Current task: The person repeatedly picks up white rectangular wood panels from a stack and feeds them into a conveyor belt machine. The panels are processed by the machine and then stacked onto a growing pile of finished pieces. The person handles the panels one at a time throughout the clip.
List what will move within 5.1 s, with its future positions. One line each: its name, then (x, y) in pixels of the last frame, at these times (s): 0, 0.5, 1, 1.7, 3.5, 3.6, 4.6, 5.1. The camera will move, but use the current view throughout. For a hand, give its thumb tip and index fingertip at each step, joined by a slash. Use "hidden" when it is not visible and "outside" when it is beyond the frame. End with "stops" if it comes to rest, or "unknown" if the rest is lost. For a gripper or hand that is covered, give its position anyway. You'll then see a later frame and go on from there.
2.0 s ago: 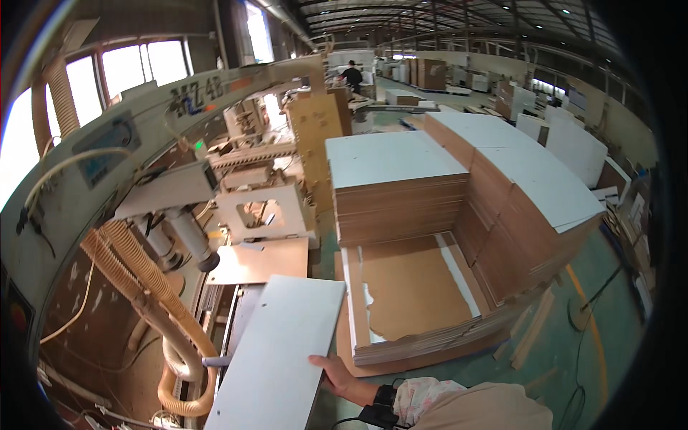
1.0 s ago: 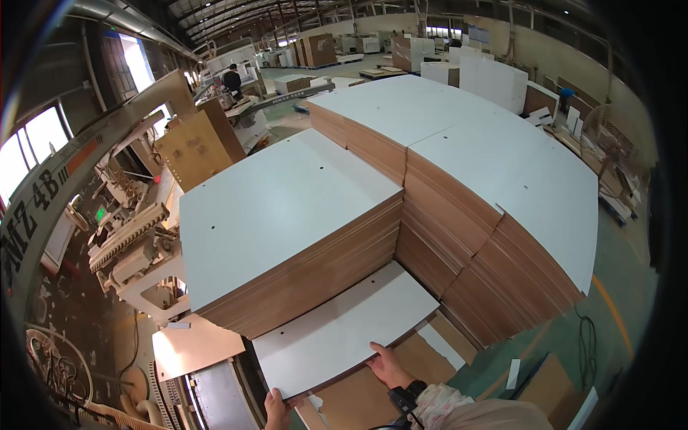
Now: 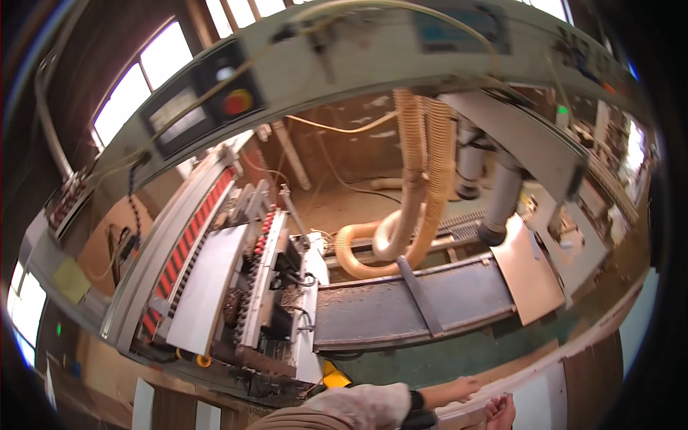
white rectangular wood panel: (209, 286) (209, 286) (206, 299) (193, 293) stops
white rectangular wood panel: hidden hidden outside outside outside outside (151, 409) (197, 336)
left hand: (479, 387)/(477, 381) (197, 366)/(196, 364) (201, 344)/(204, 342) outside unknown
right hand: (508, 397)/(502, 398) (253, 322)/(262, 314) (234, 296)/(247, 293) (198, 427)/(200, 426) outside outside (223, 396)/(222, 392) (242, 325)/(246, 321)

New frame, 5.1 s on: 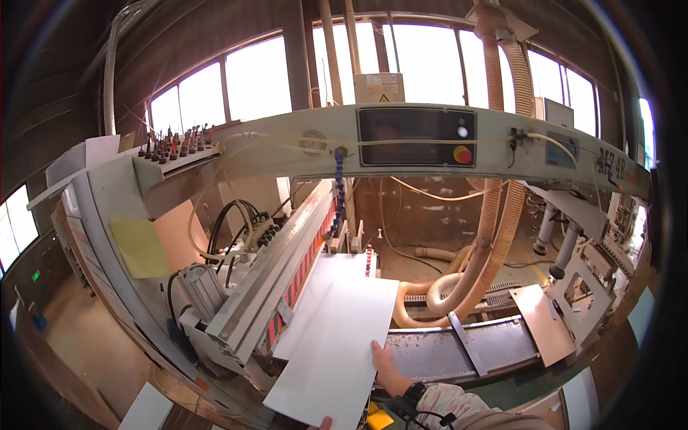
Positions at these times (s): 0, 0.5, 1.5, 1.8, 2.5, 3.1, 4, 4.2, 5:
white rectangular wood panel: (320, 286) hidden hidden hidden hidden hidden hidden hidden (341, 298)
white rectangular wood panel: (339, 349) (326, 305) (330, 308) (327, 308) (325, 313) (334, 300) (331, 293) (334, 293) (314, 281)
left hand: (329, 421)/(335, 426) (325, 377)/(329, 376) (333, 358)/(326, 362) (341, 352)/(328, 352) (345, 358)/(335, 357) (318, 370)/(319, 366) (349, 317)/(331, 313) (350, 316)/(334, 313) (322, 285)/(317, 279)
right hand: (374, 342)/(372, 341) (348, 313)/(364, 305) (360, 300)/(365, 296) (370, 290)/(369, 287) (376, 294)/(372, 293) (400, 312)/(395, 317) (439, 361)/(429, 367) (433, 362)/(424, 368) (356, 304)/(346, 313)

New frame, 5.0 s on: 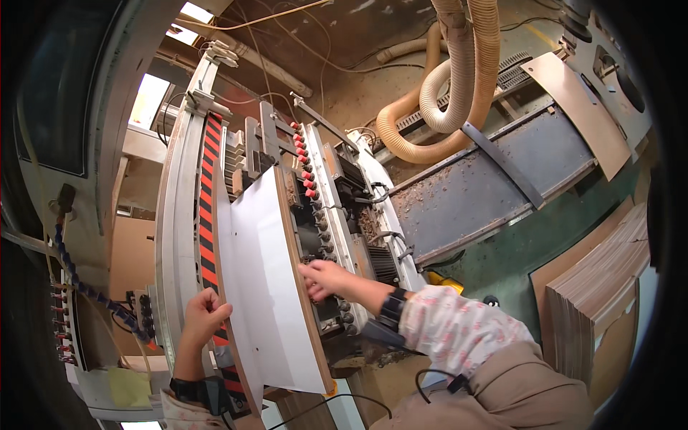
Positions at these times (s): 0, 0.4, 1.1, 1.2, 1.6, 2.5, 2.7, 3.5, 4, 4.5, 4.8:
white rectangular wood panel: (274, 282) (273, 267) (614, 295) (631, 311) hidden hidden hidden hidden hidden hidden hidden
white rectangular wood panel: (230, 290) (221, 224) hidden hidden hidden hidden hidden (282, 301) stops
right hand: (301, 269)/(304, 277) (288, 269)/(290, 268) (589, 340)/(585, 319) (607, 350)/(607, 328) unknown

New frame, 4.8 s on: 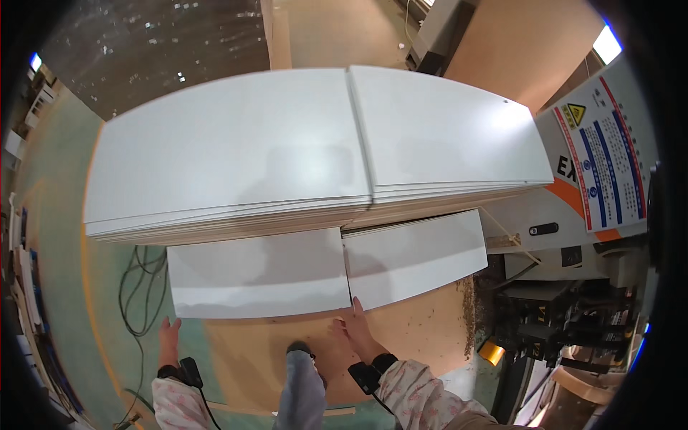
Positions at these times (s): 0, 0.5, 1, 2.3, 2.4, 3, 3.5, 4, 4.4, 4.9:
white rectangular wood panel: (259, 276) (256, 281) (295, 334) (620, 341) (622, 332) (637, 313) stops
left hand: (176, 325)/(168, 322) (178, 304)/(175, 308) (175, 385)/(178, 385) (590, 375)/(582, 370) (590, 373)/(582, 373) unknown
right hand: (338, 313)/(349, 302) (337, 307)/(349, 301) (391, 341)/(392, 324) (616, 358)/(615, 349) (618, 347)/(616, 340) (630, 317)/(624, 319) (632, 321)/(627, 314) (631, 323)/(629, 314) (633, 322)/(630, 315) (627, 331)/(624, 326)

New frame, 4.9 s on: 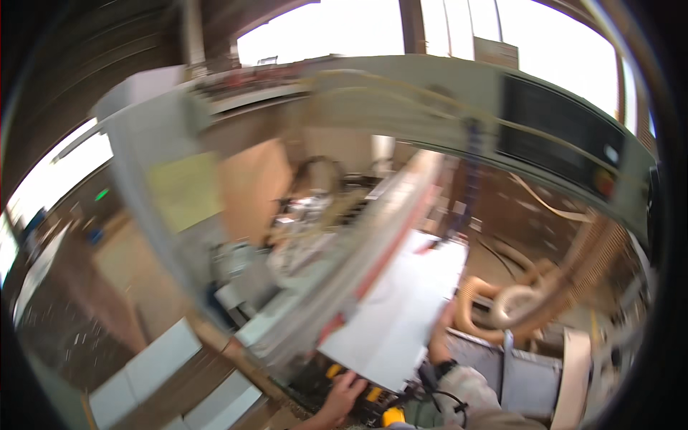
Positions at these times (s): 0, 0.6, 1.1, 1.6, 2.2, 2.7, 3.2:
white rectangular wood panel: (400, 306) (416, 306) (411, 294) (416, 292) (424, 297) (430, 277) (428, 289)
left hand: (363, 380)/(363, 370) (399, 402)/(395, 392) (412, 336)/(402, 319) (416, 326)/(402, 310) (427, 314)/(425, 295) (426, 291)/(426, 272) (429, 303)/(426, 282)
right hand: (452, 305)/(452, 298) (447, 311)/(448, 309) (480, 357)/(472, 360) (478, 364)/(469, 366) (440, 350)/(426, 354) (440, 297)/(418, 305) (435, 296)/(416, 300)

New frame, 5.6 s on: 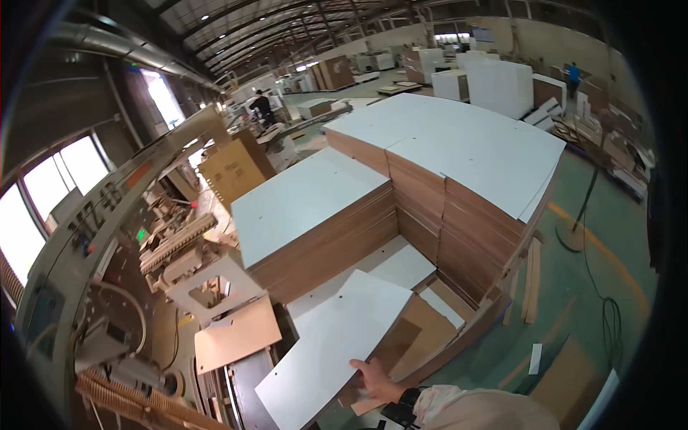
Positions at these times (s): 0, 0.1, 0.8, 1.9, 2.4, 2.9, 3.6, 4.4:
white rectangular wood panel: (335, 346) (345, 335) (363, 296) hidden hidden hidden hidden hidden
left hand: outside (305, 429)/(302, 414) (323, 349)/(317, 349) unknown
right hand: (354, 366)/(353, 363) (362, 354)/(363, 351) (375, 316)/(380, 336) unknown

